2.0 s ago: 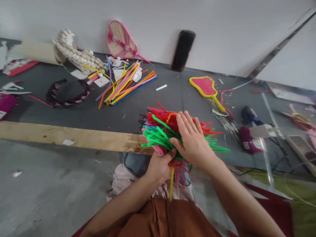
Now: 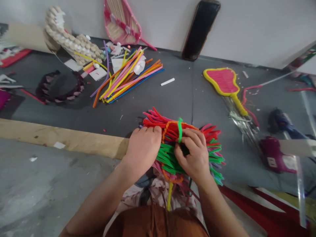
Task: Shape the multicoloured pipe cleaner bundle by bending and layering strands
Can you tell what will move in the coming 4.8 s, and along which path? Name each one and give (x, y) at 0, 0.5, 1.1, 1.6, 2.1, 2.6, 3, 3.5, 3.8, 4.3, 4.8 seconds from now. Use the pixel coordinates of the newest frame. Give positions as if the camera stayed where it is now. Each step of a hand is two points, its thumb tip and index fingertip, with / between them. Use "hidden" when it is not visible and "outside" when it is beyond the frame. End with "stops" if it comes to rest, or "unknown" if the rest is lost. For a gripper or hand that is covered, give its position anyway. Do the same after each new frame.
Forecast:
left hand: (154, 136)/(156, 138) (156, 131)/(158, 130) (154, 127)/(156, 130) (159, 126)/(157, 128) (154, 127)/(155, 131) (159, 129)/(155, 136) (160, 129)/(156, 134) (162, 126)/(159, 130) (160, 128)/(157, 130) (162, 122)/(159, 129) (150, 115)/(152, 118)
right hand: (180, 143)/(176, 143) (178, 141)/(174, 138) (178, 140)/(174, 136) (178, 140)/(174, 137) (177, 140)/(173, 137) (177, 140)/(173, 137) (177, 141)/(173, 135) (175, 141)/(171, 131) stops

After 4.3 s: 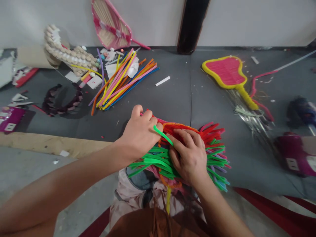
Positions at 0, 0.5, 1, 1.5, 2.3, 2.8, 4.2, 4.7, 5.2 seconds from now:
left hand: (155, 126)/(154, 133) (141, 120)/(145, 123) (148, 132)/(144, 137) (144, 124)/(147, 129) (156, 133)/(154, 135) (154, 128)/(149, 135) (153, 132)/(147, 137) (153, 134)/(149, 139) (154, 131)/(150, 137)
right hand: (172, 145)/(167, 135) (172, 144)/(166, 137) (172, 144)/(167, 137) (173, 143)/(170, 137) (173, 143)/(172, 141) (173, 146)/(166, 140) (172, 145)/(166, 138) (170, 147)/(164, 140) (170, 148)/(163, 140)

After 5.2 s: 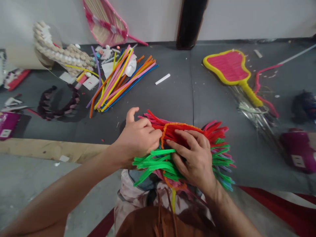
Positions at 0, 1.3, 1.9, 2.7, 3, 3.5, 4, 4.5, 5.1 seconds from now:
left hand: (157, 133)/(153, 139) (156, 133)/(152, 136) (151, 128)/(147, 135) (160, 131)/(152, 138) (160, 136)/(155, 142) (156, 136)/(156, 140) (157, 138)/(156, 142) (155, 133)/(156, 143) (156, 134)/(153, 141)
right hand: (173, 149)/(166, 142) (174, 152)/(166, 147) (174, 149)/(168, 139) (180, 152)/(176, 155) (184, 153)/(178, 156) (186, 151)/(181, 154) (185, 150)/(180, 149) (175, 148)/(173, 145) (174, 144)/(172, 144)

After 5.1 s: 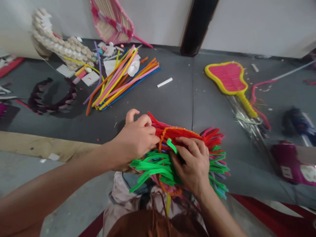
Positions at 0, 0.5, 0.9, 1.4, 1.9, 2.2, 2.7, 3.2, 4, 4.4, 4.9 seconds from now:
multicoloured pipe cleaner bundle on an orange frame: (174, 155) (175, 156) (174, 156) (175, 155) (174, 156) (174, 157) (175, 157) (179, 159) (183, 157) (185, 152) (190, 151)
left hand: (156, 138)/(152, 144) (157, 139)/(153, 140) (157, 139)/(151, 145) (154, 136)/(150, 142) (153, 129)/(153, 135) (151, 129)/(151, 135) (139, 124)/(141, 128) (143, 131)/(141, 133) (157, 133)/(159, 133) (172, 137)/(174, 139) (181, 140)/(176, 144)
right hand: (173, 149)/(171, 148) (176, 150)/(175, 148) (180, 154)/(181, 161) (174, 152)/(170, 144) (177, 149)/(173, 143) (175, 150)/(170, 142) (178, 149)/(173, 141) (193, 156)/(194, 161) (193, 153)/(192, 156) (184, 163)/(185, 163) (218, 176)/(204, 168)

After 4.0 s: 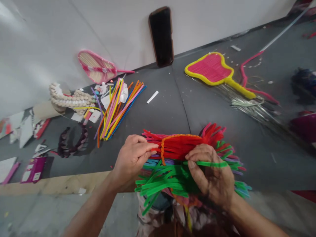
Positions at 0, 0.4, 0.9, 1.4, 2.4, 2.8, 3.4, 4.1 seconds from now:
multicoloured pipe cleaner bundle on an orange frame: (183, 166) (182, 161) (187, 159) (183, 163) (184, 160) (184, 162) (179, 165) (173, 165)
left hand: (155, 149)/(158, 147) (166, 149)/(171, 151) (178, 149)/(177, 154) (162, 147)/(168, 146) (164, 159)/(168, 149) (163, 156)/(169, 150) (157, 156)/(163, 153) (136, 148)/(143, 142)
right hand: (191, 160)/(189, 164) (185, 173)/(185, 173) (212, 181)/(198, 176) (186, 166)/(181, 156) (188, 161)/(182, 154) (199, 165)/(189, 155) (187, 169)/(183, 156) (190, 169)/(184, 157)

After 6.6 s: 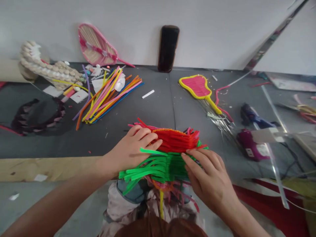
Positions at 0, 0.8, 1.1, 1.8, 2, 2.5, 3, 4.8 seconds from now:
multicoloured pipe cleaner bundle on an orange frame: (167, 156) (165, 155) (164, 154) (166, 150) (165, 151) (167, 150) (167, 150) (170, 149)
left hand: (154, 147)/(160, 141) (139, 136)/(147, 133) (144, 138)/(142, 140) (140, 134)/(144, 138) (140, 135)/(145, 139) (143, 134)/(146, 138) (140, 132)/(140, 138) (161, 130)/(162, 135)
right hand: (190, 166)/(182, 158) (169, 158)/(165, 148) (169, 157)/(165, 148) (170, 157)/(165, 148) (170, 157)/(165, 148) (171, 156)/(165, 147) stops

